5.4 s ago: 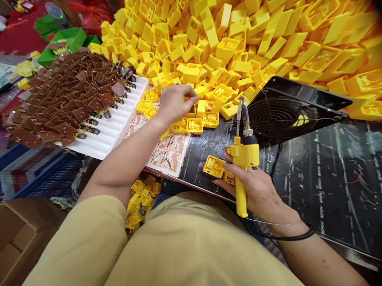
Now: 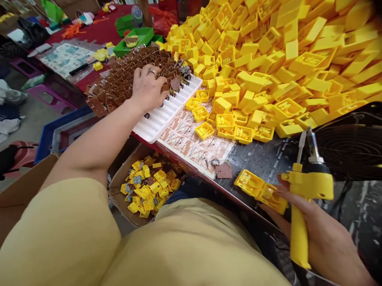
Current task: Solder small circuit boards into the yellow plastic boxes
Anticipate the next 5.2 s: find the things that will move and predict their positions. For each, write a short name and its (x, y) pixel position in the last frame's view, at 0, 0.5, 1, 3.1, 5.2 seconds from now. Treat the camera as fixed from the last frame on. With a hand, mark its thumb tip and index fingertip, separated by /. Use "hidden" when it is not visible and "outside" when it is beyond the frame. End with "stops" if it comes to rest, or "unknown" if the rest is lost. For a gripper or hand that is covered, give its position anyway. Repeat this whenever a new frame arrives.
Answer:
yellow soldering gun: hidden (298, 180) (318, 190) hidden outside
yellow plastic box: hidden (262, 182) (267, 192) stops

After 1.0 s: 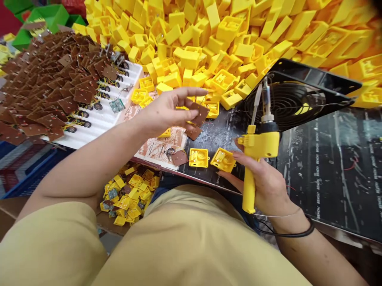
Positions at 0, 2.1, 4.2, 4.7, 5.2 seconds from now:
yellow soldering gun: (254, 155) hidden (319, 210) (306, 215) (312, 215)
left hand: (201, 113)/(205, 105) (222, 162)/(215, 166) (219, 159)/(218, 161) stops

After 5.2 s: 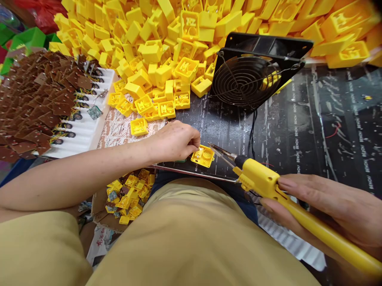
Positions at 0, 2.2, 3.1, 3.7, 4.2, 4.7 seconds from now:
yellow soldering gun: (272, 188) hidden (211, 119) (228, 145) (247, 174) (256, 171)
yellow plastic box: (182, 100) (205, 131) (201, 132) (201, 142) stops
left hand: (191, 146)/(195, 150) (201, 125)/(202, 127) (172, 134)/(174, 136) (186, 134)/(185, 136) (189, 136)/(189, 137) (191, 136)/(189, 138)

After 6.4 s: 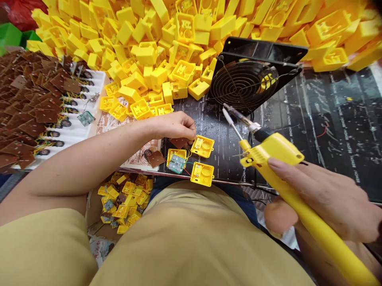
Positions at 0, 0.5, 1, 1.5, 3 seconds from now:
yellow soldering gun: hidden (229, 141) (219, 130) (208, 125) hidden
left hand: (193, 138)/(192, 141) (187, 138)/(186, 139) (182, 134)/(184, 138) (187, 138)/(189, 140) (188, 143)/(190, 145)

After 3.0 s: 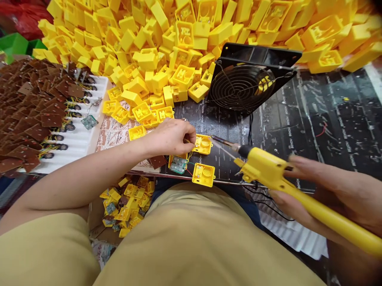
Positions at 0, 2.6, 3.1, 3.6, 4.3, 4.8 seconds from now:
yellow soldering gun: hidden hidden hidden (258, 146) (187, 150) (210, 147)
yellow plastic box: (177, 163) (121, 197) hidden hidden hidden hidden
yellow plastic box: (204, 175) (129, 217) hidden hidden hidden hidden
small wired circuit board: (178, 164) (100, 212) hidden hidden hidden hidden
yellow plastic box: (137, 133) (137, 133) (137, 133) (182, 151) (179, 165) (196, 161)
yellow plastic box: hidden hidden hidden hidden (158, 157) (173, 160)
left hand: (189, 144)/(191, 146) (119, 207)/(127, 206) (140, 178)/(147, 171) (179, 154)/(190, 145) (162, 168)/(158, 146) (164, 152)/(165, 135)

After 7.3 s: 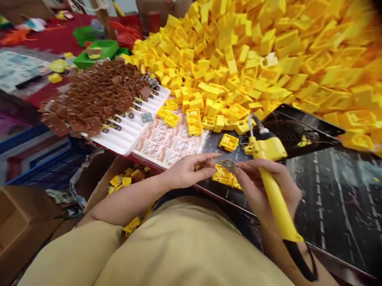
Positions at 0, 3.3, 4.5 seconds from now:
yellow soldering gun: (267, 163) (308, 183) (254, 202)
left hand: (218, 173)/(225, 155) (207, 159)/(206, 160) (199, 170)/(198, 173)
right hand: (234, 175)/(248, 165) (379, 199)/(298, 170) (254, 213)/(253, 202)

